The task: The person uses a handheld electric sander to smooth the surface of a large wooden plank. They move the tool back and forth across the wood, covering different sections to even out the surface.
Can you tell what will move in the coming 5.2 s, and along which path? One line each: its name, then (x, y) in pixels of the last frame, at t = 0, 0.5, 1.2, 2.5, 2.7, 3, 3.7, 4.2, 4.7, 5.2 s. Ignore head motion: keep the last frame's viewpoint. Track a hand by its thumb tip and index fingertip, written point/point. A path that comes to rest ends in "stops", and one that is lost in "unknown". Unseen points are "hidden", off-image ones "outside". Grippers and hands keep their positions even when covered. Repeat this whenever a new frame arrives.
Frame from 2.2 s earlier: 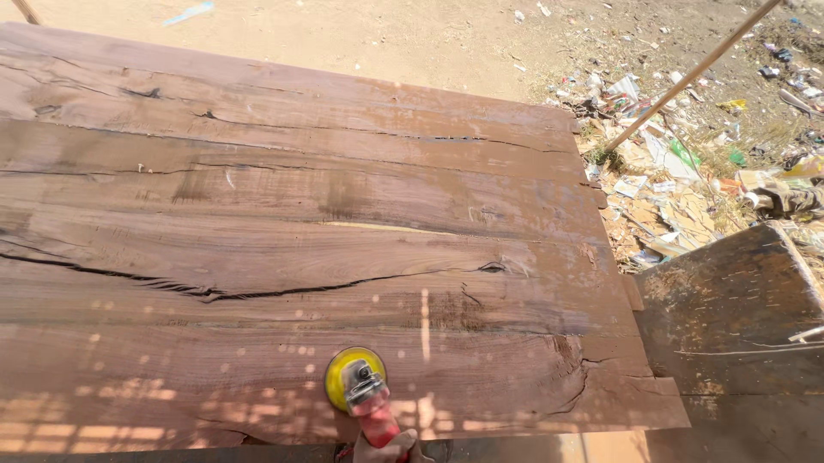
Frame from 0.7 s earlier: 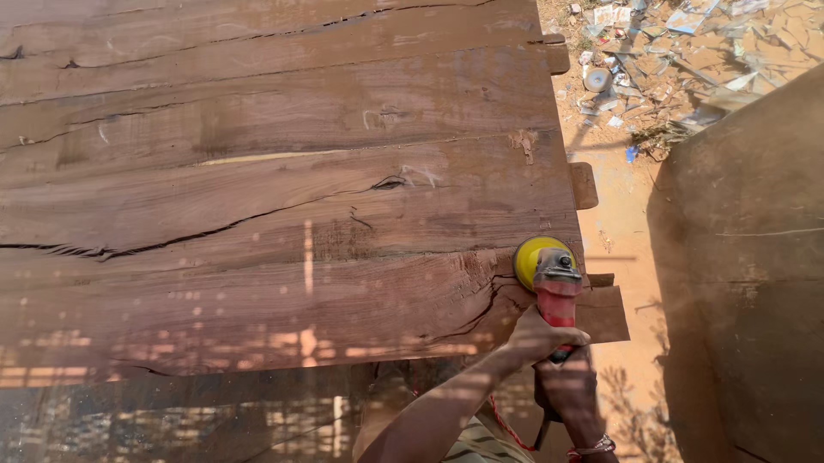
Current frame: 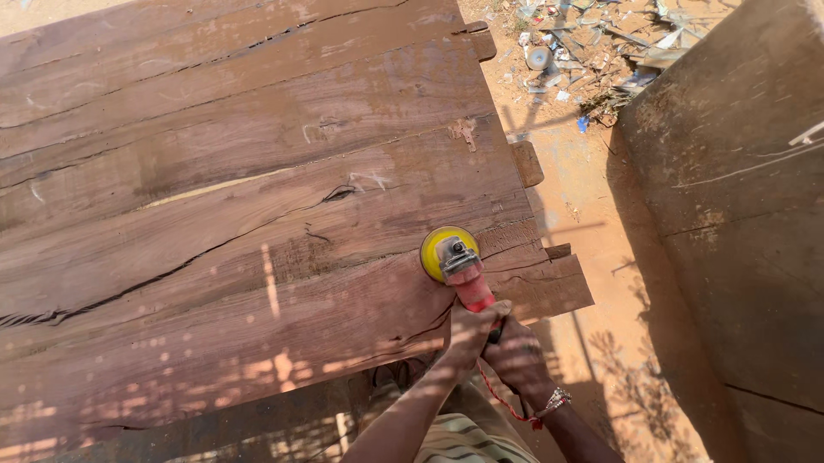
red electric sander with yellow disc: (463, 273) (500, 254) (544, 266) (477, 266) (424, 287) (488, 253) (319, 279) (498, 241) (323, 280) (419, 236)
left hand: (504, 303)/(500, 310) (540, 295)/(531, 292) (578, 314)/(578, 314) (511, 305)/(510, 305) (470, 307)/(463, 310) (525, 286)/(516, 285) (365, 279)/(360, 282) (523, 279)/(515, 272) (368, 285)/(364, 288) (450, 264)/(441, 261)
right hand: (479, 336)/(495, 322) (500, 327)/(524, 311) (543, 334)/(563, 332) (480, 340)/(495, 332) (457, 342)/(466, 324) (505, 323)/(517, 312) (365, 328)/(375, 309) (501, 310)/(517, 310) (357, 335)/(376, 311) (434, 301)/(455, 284)

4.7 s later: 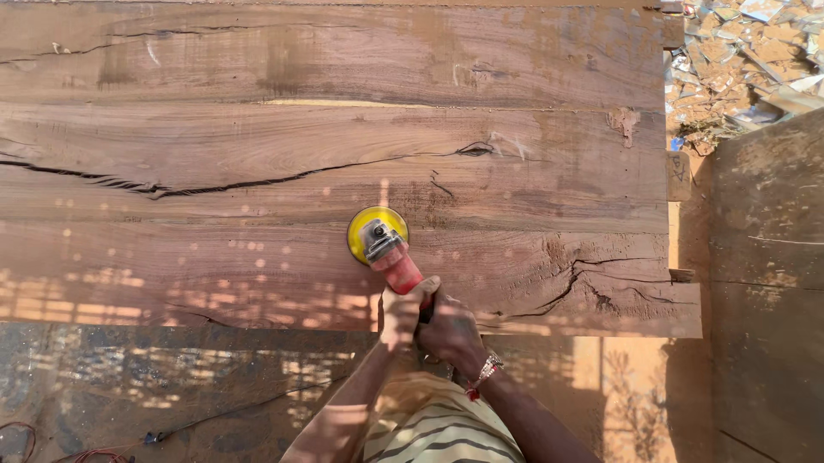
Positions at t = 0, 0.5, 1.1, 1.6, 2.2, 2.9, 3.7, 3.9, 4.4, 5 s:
red electric sander with yellow disc: (389, 255) (501, 240) (639, 263) (458, 215) (625, 182) (650, 208) (667, 222) (596, 187) (695, 165) (676, 168)
left hand: (439, 276)/(428, 275) (535, 283)/(521, 274) (652, 318)/(628, 298) (507, 241)/(496, 247) (660, 230)/(638, 222) (681, 259)/(641, 236) (690, 274)/(663, 249) (637, 229)/(612, 223) (736, 216)/(705, 206) (707, 221)/(670, 203)
right hand: (410, 321)/(433, 302) (495, 309)/(520, 298) (588, 315)/(611, 321) (483, 277)/(500, 258) (593, 252)/(629, 250) (612, 276)/(643, 275) (616, 277)/(646, 281) (585, 255)/(611, 246) (662, 236)/(695, 233) (639, 237)/(671, 231)

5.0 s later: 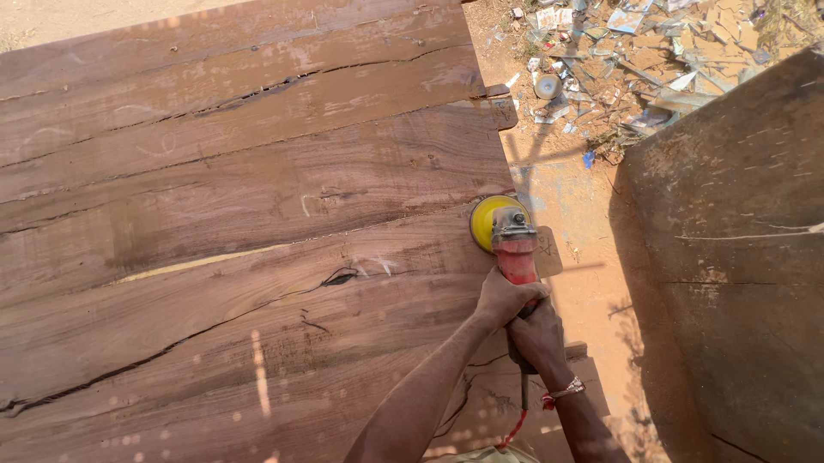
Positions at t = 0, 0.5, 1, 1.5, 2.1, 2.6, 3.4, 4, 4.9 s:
red electric sander with yellow disc: (512, 244) (513, 276) (529, 385) (474, 301) (339, 297) (302, 299) (422, 328) (373, 288) (411, 337)
left hand: (547, 291)/(521, 275) (544, 323)/(523, 307) (548, 454)/(523, 411) (496, 354)/(479, 334) (364, 340)/(357, 336) (327, 340)/(324, 340) (443, 357)/(432, 342) (396, 335)/(387, 329) (440, 383)/(427, 367)
right hand: (502, 315)/(531, 298) (496, 342)/(528, 332) (493, 447)/(520, 441) (448, 368)/(479, 358) (316, 371)/(357, 345) (280, 376)/(321, 349) unknown

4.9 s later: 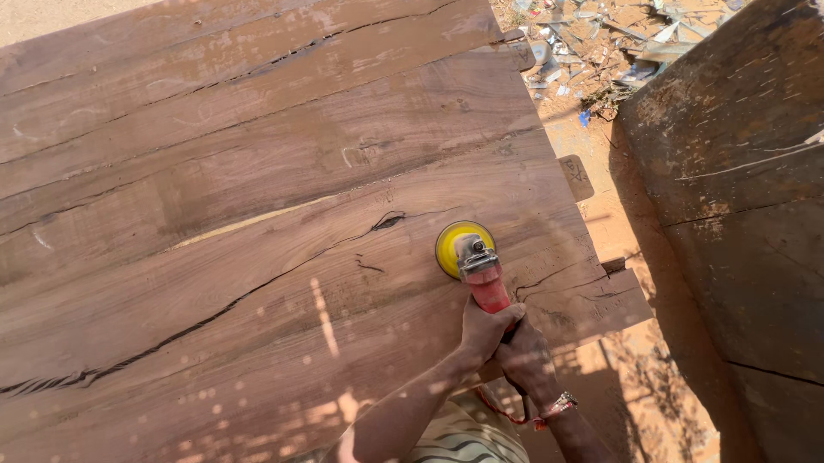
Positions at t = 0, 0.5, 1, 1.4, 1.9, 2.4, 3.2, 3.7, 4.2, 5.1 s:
red electric sander with yellow disc: (480, 273) (539, 272) (465, 276) (359, 314) (570, 269) (408, 265) (439, 194) (484, 194) (304, 258) (408, 186)
left hand: (519, 307)/(501, 297) (564, 321)/(543, 302) (494, 318)/(479, 305) (418, 323)/(413, 327) (605, 314)/(583, 300) (452, 290)/(439, 291) (474, 222)/(463, 223) (518, 231)/(499, 227) (346, 267)/(345, 274) (442, 213)/(437, 216)
right hand: (488, 337)/(510, 322) (523, 335)/(539, 330) (462, 346)/(475, 339) (414, 370)/(422, 350) (561, 337)/(577, 329) (424, 327)/(444, 311) (449, 259)/(473, 252) (484, 257)/(505, 256) (340, 310)/(359, 286) (419, 254)/(445, 242)

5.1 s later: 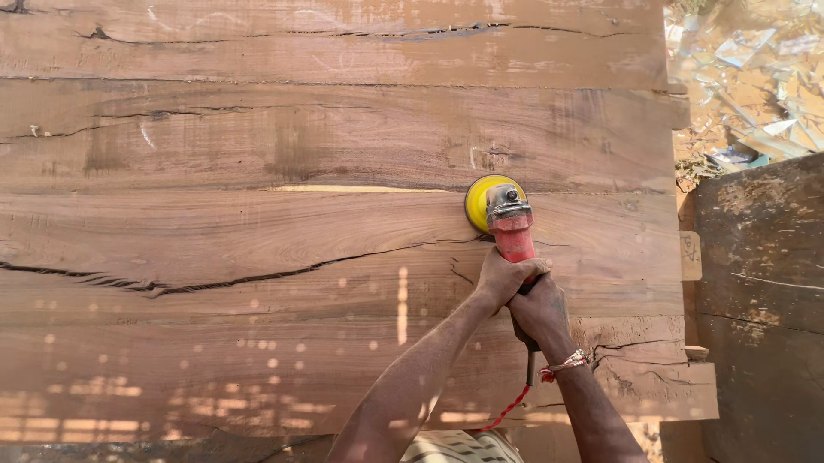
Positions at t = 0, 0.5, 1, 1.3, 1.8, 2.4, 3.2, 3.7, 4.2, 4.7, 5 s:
red electric sander with yellow disc: (510, 224) (545, 230) (638, 233) (678, 237) (617, 227) (554, 210) (446, 186) (400, 184) (203, 203) (371, 176) (456, 173)
left hand: (546, 265)/(533, 262) (583, 272)/(565, 270) (680, 284)/(658, 278) (718, 289)/(686, 280) (645, 279)/(614, 267) (575, 261)/(554, 257) (467, 233)/(456, 235) (421, 228)/(408, 229) (261, 219)/(262, 227) (409, 209)/(400, 213) (490, 211)/(476, 211)
right hand: (499, 290)/(523, 286) (531, 295)/(556, 291) (614, 302)/(636, 301) (648, 300)/(667, 306) (584, 290)/(600, 292) (520, 274)/(540, 270) (416, 253)/(443, 245) (367, 253)/(396, 245) (251, 265)/(272, 239) (369, 246)/(386, 248) (446, 240)/(466, 240)

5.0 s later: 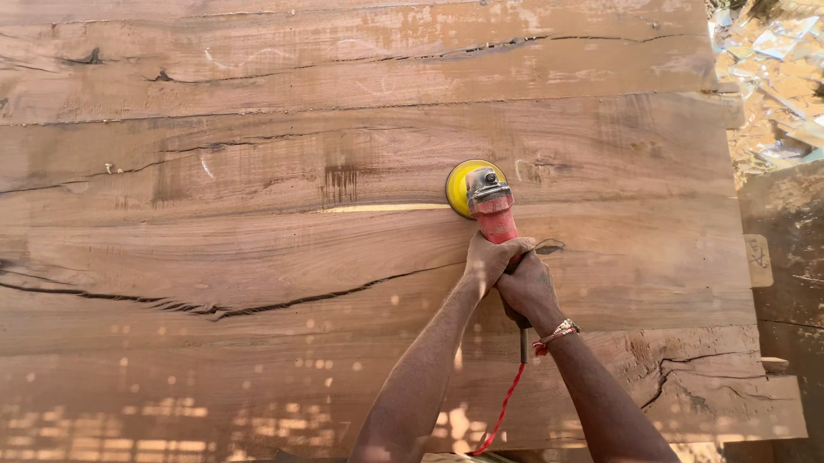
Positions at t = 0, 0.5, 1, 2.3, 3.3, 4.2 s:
red electric sander with yellow disc: (492, 206) (562, 198) (645, 223) (724, 222) (752, 250) (719, 120)
left hand: (529, 240)/(515, 240) (599, 237)/(580, 237) (664, 273)/(640, 263) (788, 269)/(747, 259) (797, 306)/(747, 288) (748, 165)/(721, 172)
right hand: (488, 271)/(508, 269) (551, 266)/(567, 270) (601, 279)/(617, 283) (711, 297)/(736, 297) (718, 314)/(739, 317) (676, 188)/(692, 187)

